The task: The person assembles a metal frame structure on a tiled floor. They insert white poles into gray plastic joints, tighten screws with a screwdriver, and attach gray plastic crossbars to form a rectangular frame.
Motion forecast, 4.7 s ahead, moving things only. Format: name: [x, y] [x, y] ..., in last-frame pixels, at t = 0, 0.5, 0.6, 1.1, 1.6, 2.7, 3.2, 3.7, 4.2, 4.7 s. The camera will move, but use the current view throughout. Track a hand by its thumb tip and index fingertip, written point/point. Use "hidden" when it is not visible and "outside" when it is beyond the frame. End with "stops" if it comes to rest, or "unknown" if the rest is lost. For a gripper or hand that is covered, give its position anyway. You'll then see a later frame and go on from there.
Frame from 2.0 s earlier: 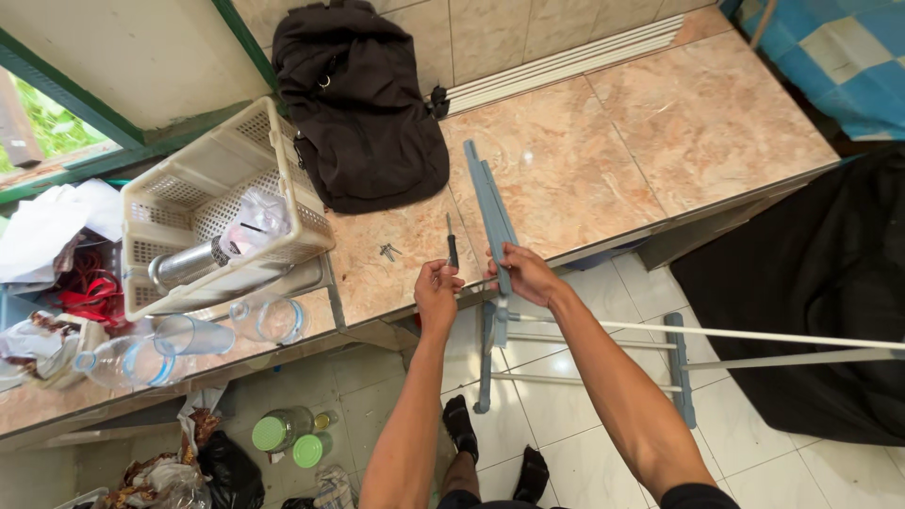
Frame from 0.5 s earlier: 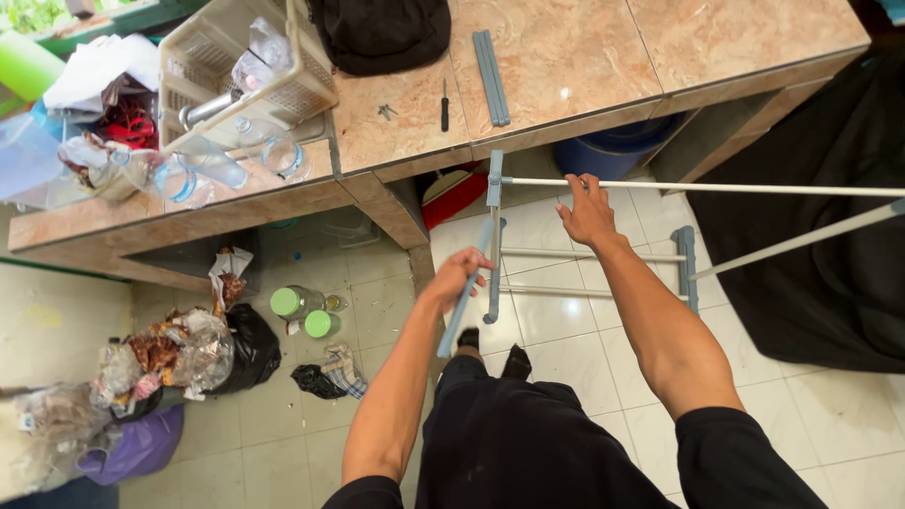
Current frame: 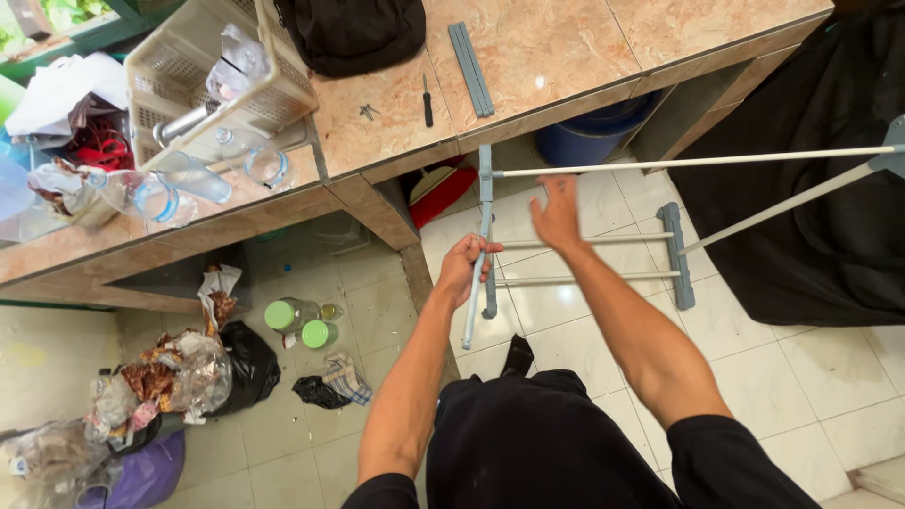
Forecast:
gray plastic crossbar: [475, 283] [474, 269] [476, 270] [480, 270] [486, 269] [494, 265] stops
left hand: [476, 236]/[485, 245] [466, 233]/[469, 235] [468, 232]/[473, 234] [472, 232]/[482, 232] [471, 230]/[479, 236] [463, 206]/[465, 205] [461, 212]/[464, 211] [462, 204]/[465, 201] [472, 193]/[475, 192] [476, 193]/[479, 190]
right hand: [529, 200]/[537, 179] [480, 223]/[488, 207] [480, 222]/[489, 206] [482, 224]/[488, 204] [486, 222]/[493, 194] [493, 215]/[498, 200] [493, 218]/[487, 206] [491, 218]/[498, 199] stops

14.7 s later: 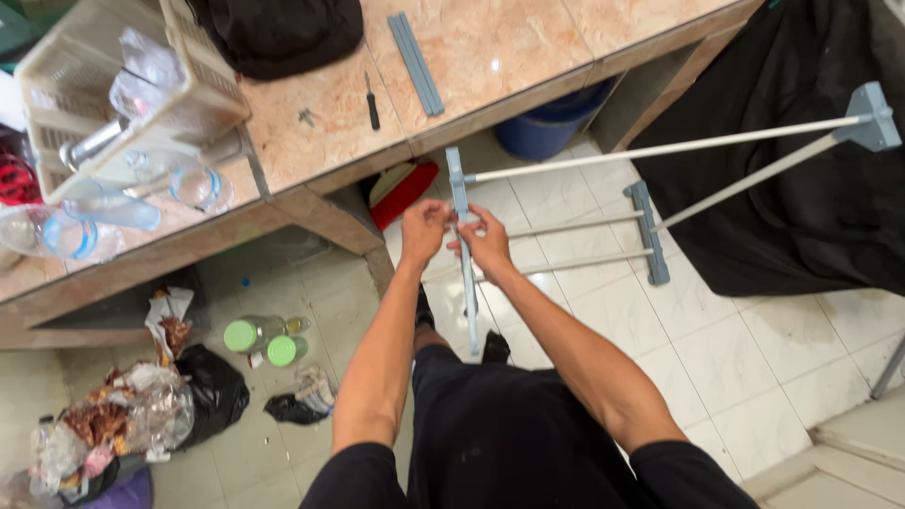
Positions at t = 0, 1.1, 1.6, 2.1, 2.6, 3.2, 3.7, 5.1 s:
left hand: [447, 207]/[449, 209] [446, 196]/[450, 204] [449, 195]/[452, 202] [441, 197]/[445, 204] [448, 201]/[450, 208] [455, 203]/[448, 206] [472, 205]/[447, 211] [451, 209]/[452, 211]

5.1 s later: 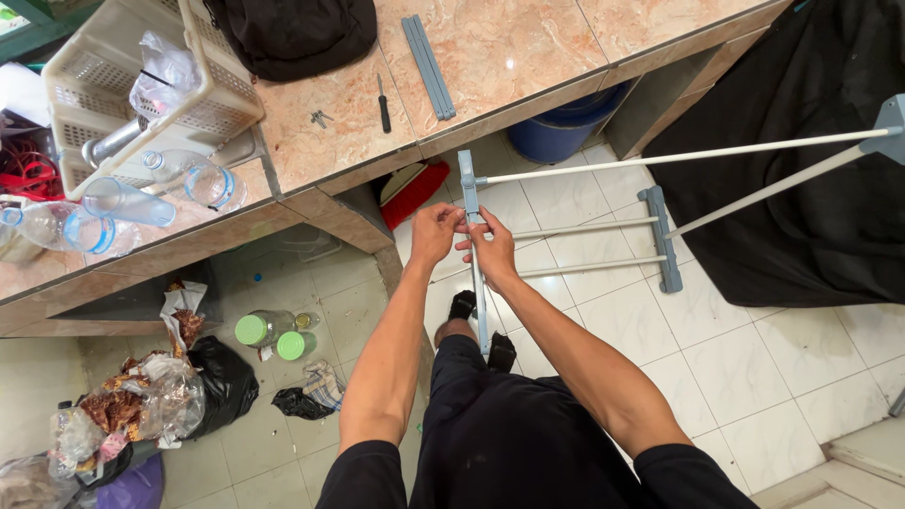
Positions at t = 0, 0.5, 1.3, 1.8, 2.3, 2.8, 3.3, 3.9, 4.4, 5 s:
left hand: [460, 212]/[461, 214] [456, 210]/[460, 208] [458, 209]/[461, 208] [458, 213]/[461, 212] [458, 204]/[459, 210] [435, 197]/[448, 207] [453, 214]/[453, 214] [455, 210]/[458, 207] stops

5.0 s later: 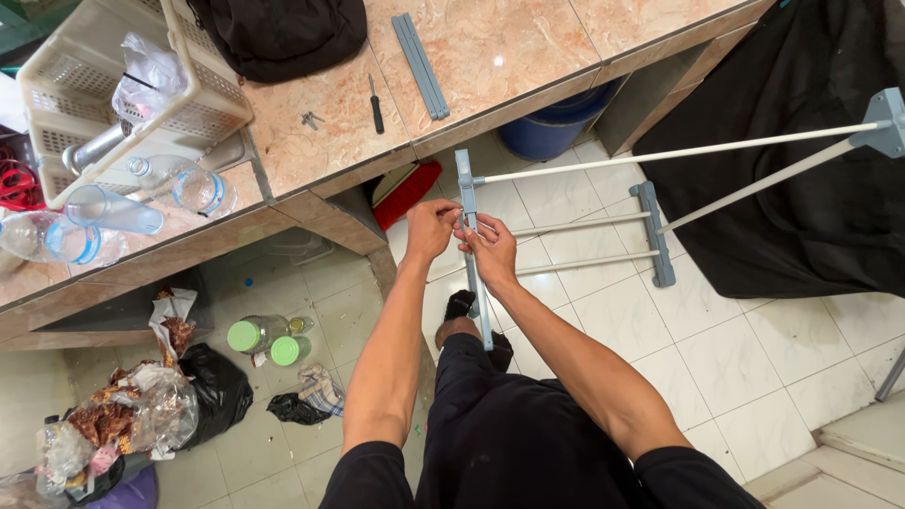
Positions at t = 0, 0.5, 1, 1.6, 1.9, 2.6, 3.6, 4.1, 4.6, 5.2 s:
left hand: [457, 212]/[459, 207] [456, 208]/[454, 210] [455, 208]/[455, 206] [464, 218]/[461, 214] [461, 215]/[462, 209] [463, 218]/[462, 213] [463, 210]/[468, 215] [471, 215]/[466, 216] [474, 220]/[462, 216] [463, 192]/[447, 178]
right hand: [468, 229]/[475, 216] [467, 231]/[479, 208] [466, 234]/[473, 212] [472, 231]/[480, 205] [473, 230]/[478, 206] [475, 230]/[477, 206] [475, 233]/[470, 206] [471, 231]/[475, 207] [472, 240]/[471, 226] [473, 248]/[466, 248]

